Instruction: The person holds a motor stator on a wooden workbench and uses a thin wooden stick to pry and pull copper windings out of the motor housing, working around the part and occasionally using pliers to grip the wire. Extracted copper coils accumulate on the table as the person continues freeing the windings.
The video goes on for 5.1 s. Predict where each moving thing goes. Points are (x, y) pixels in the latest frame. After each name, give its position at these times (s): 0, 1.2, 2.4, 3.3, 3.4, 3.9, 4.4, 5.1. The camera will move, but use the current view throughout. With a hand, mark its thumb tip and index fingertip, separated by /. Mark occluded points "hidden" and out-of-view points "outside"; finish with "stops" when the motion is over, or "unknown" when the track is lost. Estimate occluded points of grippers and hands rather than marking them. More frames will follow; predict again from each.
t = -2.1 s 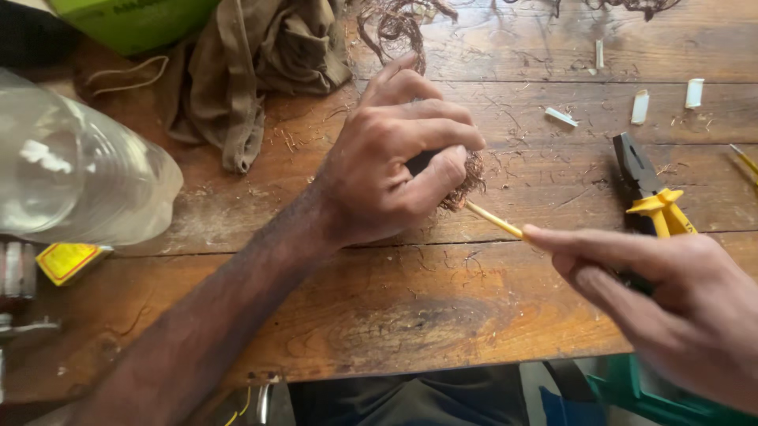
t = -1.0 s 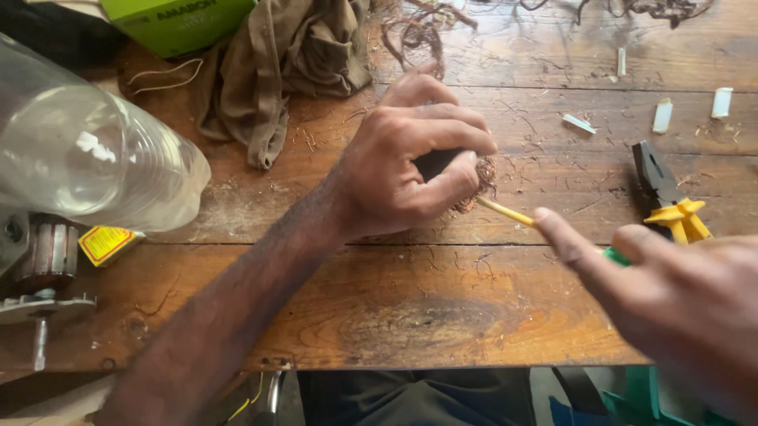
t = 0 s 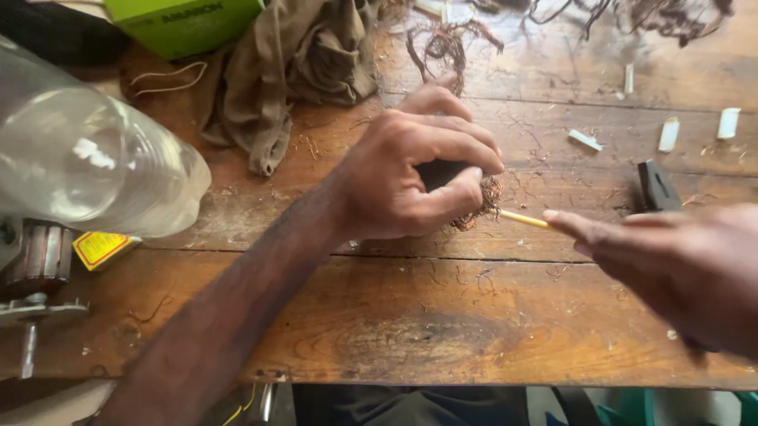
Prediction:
dark motor stator with copper windings: (448, 175) (432, 167) (431, 168) (422, 162) (427, 165) (429, 169) (423, 173) (430, 173)
green-handled screwdriver with yellow shaft: (571, 230) (549, 227) (550, 226) (553, 214) (558, 211) (562, 212) (550, 215) (535, 258)
left hand: (471, 185)/(492, 171) (445, 180)/(467, 173) (440, 167)/(470, 173) (426, 164)/(459, 163) (440, 174)/(467, 168) (460, 184)/(450, 168) (450, 193)/(454, 178) (459, 188)/(452, 177)
right hand: (612, 274)/(568, 222) (551, 252)/(521, 222) (571, 257)/(528, 219) (583, 251)/(537, 203) (575, 243)/(533, 205) (576, 244)/(548, 205) (558, 244)/(526, 212) (545, 290)/(526, 249)

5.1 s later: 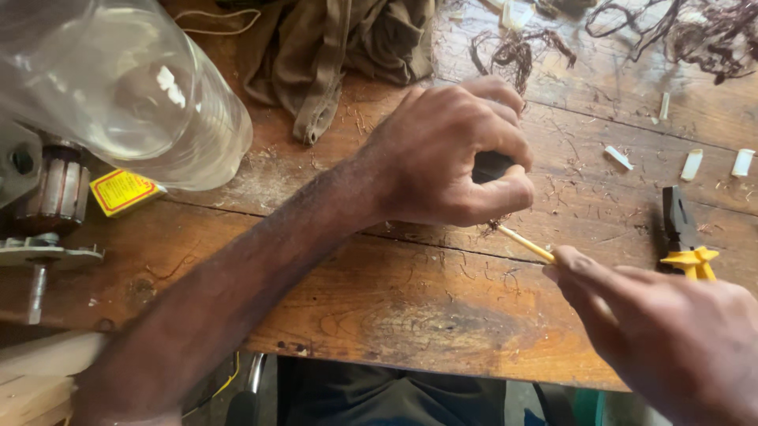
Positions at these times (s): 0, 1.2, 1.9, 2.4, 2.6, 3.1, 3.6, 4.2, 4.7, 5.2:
dark motor stator with copper windings: (488, 168) (493, 157) (494, 155) (491, 155) (489, 156) (486, 148) (483, 140) (495, 155) (488, 149) (496, 158)
green-handled screwdriver with yellow shaft: (563, 265) (550, 281) (528, 290) (545, 270) (541, 271) (534, 253) (519, 254) (488, 295) (526, 290) (539, 213)
left hand: (520, 187)/(507, 176) (524, 163)/(503, 163) (526, 157)/(503, 155) (516, 162)/(504, 156) (520, 163)/(509, 156) (514, 154)/(504, 155) (519, 149)/(503, 154) (531, 157)/(507, 151) (526, 155)/(513, 146) (506, 101)/(525, 87)
right hand: (569, 297)/(554, 256) (544, 264)/(520, 276) (528, 271)/(493, 272) (528, 287)/(534, 258) (533, 291)/(531, 255) (531, 269)/(519, 239) (506, 262)/(498, 263) (477, 268)/(444, 258) (527, 318)/(519, 287) (505, 229)/(578, 172)

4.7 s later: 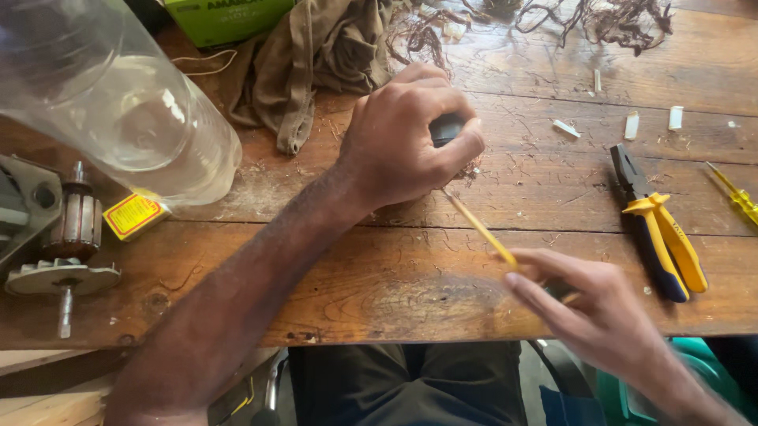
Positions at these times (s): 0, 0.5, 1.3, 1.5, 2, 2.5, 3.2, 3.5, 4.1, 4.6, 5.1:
green-handled screwdriver with yellow shaft: (507, 257) (546, 222) stops
left hand: (476, 131)/(466, 127) (448, 86)/(461, 74) (460, 122)/(457, 81) (456, 119)/(456, 82) (460, 116)/(449, 82) (450, 123)/(405, 100) (463, 128)/(413, 113) (462, 132)/(428, 134) (460, 130)/(421, 128) (460, 129)/(413, 115) (464, 128)/(434, 156)
right hand: (512, 283)/(502, 258) (475, 203)/(521, 137) (428, 182)/(472, 91) (423, 187)/(469, 94) (435, 168)/(463, 93) (462, 173)/(471, 90) (445, 172)/(471, 90) (443, 165)/(469, 91) (455, 165)/(468, 89) (438, 165)/(470, 87) (623, 222)/(617, 197)

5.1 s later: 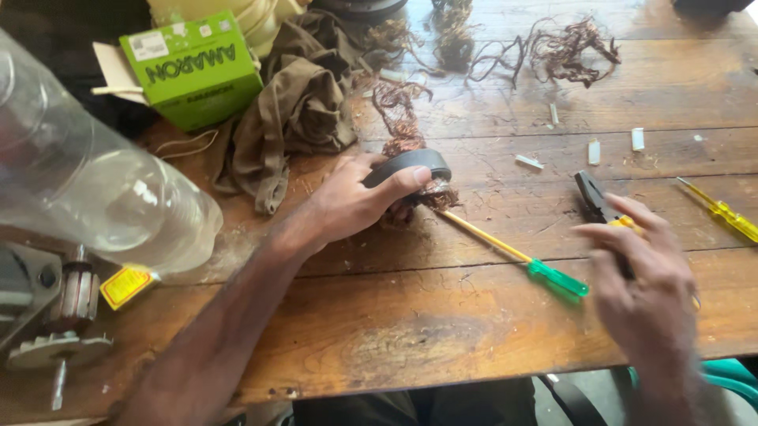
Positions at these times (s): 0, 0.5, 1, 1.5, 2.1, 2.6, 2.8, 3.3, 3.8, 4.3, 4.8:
yellow and blue handled pliers: (623, 226) (632, 234) (447, 275) (439, 265) (448, 259) (441, 254) (440, 255) (435, 255) (436, 248) (442, 241) (429, 240)
left hand: (420, 176)/(405, 202) (418, 174)/(404, 178) (420, 176)/(408, 197) (420, 184)/(403, 205) (426, 185)/(401, 176) (420, 183)/(403, 171) (419, 185)/(404, 168) (417, 185)/(409, 175) (415, 185)/(410, 199) (410, 180)/(389, 174) (410, 175)/(407, 158)
right hand: (598, 247)/(586, 223) (642, 272)/(655, 275) (478, 323)/(453, 311) (468, 305)/(446, 297) (456, 303)/(469, 301) (451, 304)/(459, 275) (468, 295)/(434, 274) (467, 293)/(447, 285) (433, 297)/(453, 269) (464, 263)/(436, 247) (444, 280)/(426, 261)

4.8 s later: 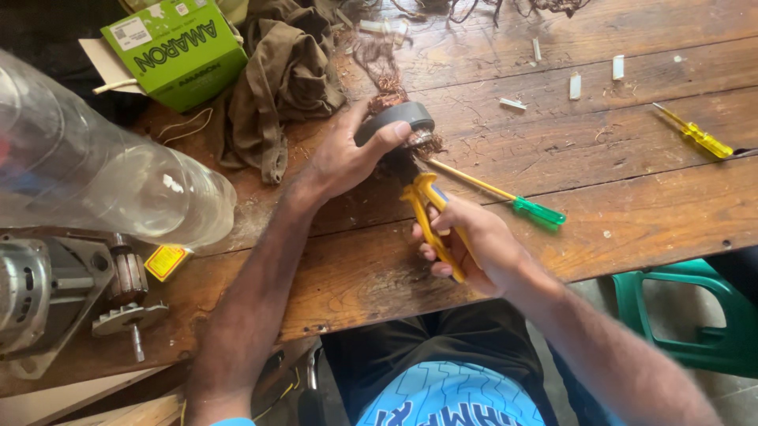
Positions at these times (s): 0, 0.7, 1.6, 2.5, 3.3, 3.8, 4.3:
green-handled screwdriver with yellow shaft: (500, 193) (500, 193) (500, 193) (500, 193) (500, 193) (500, 193) (501, 170)
yellow and blue handled pliers: (422, 189) (421, 184) (412, 181) (434, 182) (562, 153) (554, 117) (548, 124)
left hand: (398, 131)/(394, 111) (395, 132)/(391, 104) (398, 131)/(392, 110) (390, 127)/(386, 121) (387, 138)/(383, 144) (399, 138)/(397, 136) (390, 146)/(373, 139)
right hand: (438, 223)/(421, 207) (440, 218)/(439, 205) (440, 200)/(418, 199) (461, 224)/(454, 211) (571, 194)/(579, 180) (557, 155)/(571, 115) (510, 190)/(508, 176)

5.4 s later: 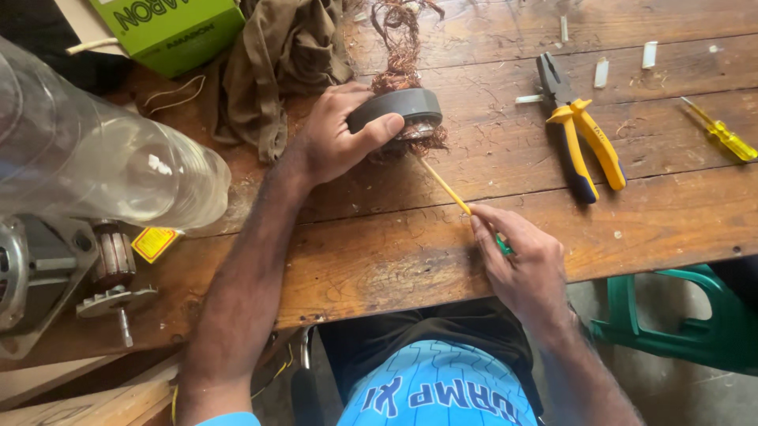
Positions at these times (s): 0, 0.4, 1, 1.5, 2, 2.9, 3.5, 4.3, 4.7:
dark motor stator with copper windings: (397, 112) (396, 115) (396, 115) (397, 120) (378, 109) (380, 100) (390, 100) (402, 103) (398, 99)
green-handled screwdriver with yellow shaft: (468, 211) (467, 207) (467, 206) (467, 209) (461, 188) (448, 180) (441, 195) (446, 203) (445, 204)
left hand: (392, 122)/(390, 124) (390, 126)/(385, 132) (392, 126)/(377, 133) (407, 106)/(415, 69) (394, 98)/(383, 41) (384, 81)/(371, 35) (395, 75)/(371, 21) (428, 95)/(387, 33) (425, 88)/(380, 30)
right hand: (476, 223)/(476, 206) (474, 223)/(473, 206) (473, 221)/(473, 204) (464, 217)/(462, 201) (466, 198)/(461, 186) (446, 182)/(438, 168) (463, 210)/(451, 201) (462, 225)/(462, 200) (460, 226)/(459, 197)

